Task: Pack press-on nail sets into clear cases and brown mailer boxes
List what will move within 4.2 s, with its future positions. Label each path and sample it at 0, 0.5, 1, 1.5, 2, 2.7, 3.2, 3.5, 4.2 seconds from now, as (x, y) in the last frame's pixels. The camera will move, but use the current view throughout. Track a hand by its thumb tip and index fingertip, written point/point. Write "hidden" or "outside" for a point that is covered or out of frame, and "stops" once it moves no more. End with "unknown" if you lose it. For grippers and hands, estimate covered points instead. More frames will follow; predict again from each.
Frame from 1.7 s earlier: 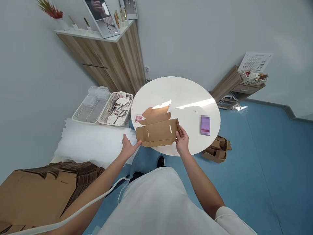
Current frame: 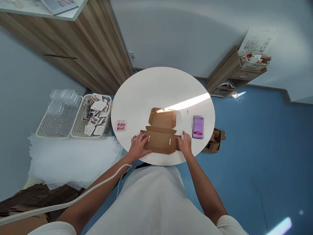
brown cardboard mailer box: (162, 133) (159, 132) (159, 136) (155, 139) (152, 139) (152, 141) (152, 140) (152, 141) (157, 138)
left hand: (150, 151)/(149, 138) (148, 150)/(154, 147) (148, 150)/(153, 136) (145, 154)/(151, 139) (135, 151)/(131, 139) (138, 150)/(139, 144) (138, 148)/(137, 144) (137, 150)/(138, 147) (146, 158)/(146, 136)
right hand: (179, 138)/(183, 131) (174, 125)/(172, 124) (172, 134)/(170, 134) (158, 159)/(161, 139) (158, 158)/(159, 141) (153, 157)/(157, 140) (153, 162)/(157, 141) (153, 162)/(156, 141) (162, 156)/(162, 137)

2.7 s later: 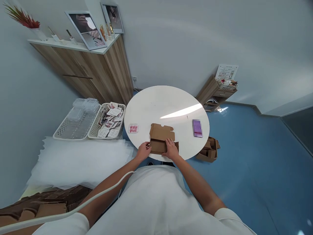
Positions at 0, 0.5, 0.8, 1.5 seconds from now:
left hand: (150, 147)/(150, 143) (150, 147)/(148, 144) (149, 149)/(148, 146) (158, 154)/(156, 135)
right hand: (163, 155)/(165, 140) (164, 159)/(165, 140) (164, 159)/(165, 140) (171, 154)/(170, 136)

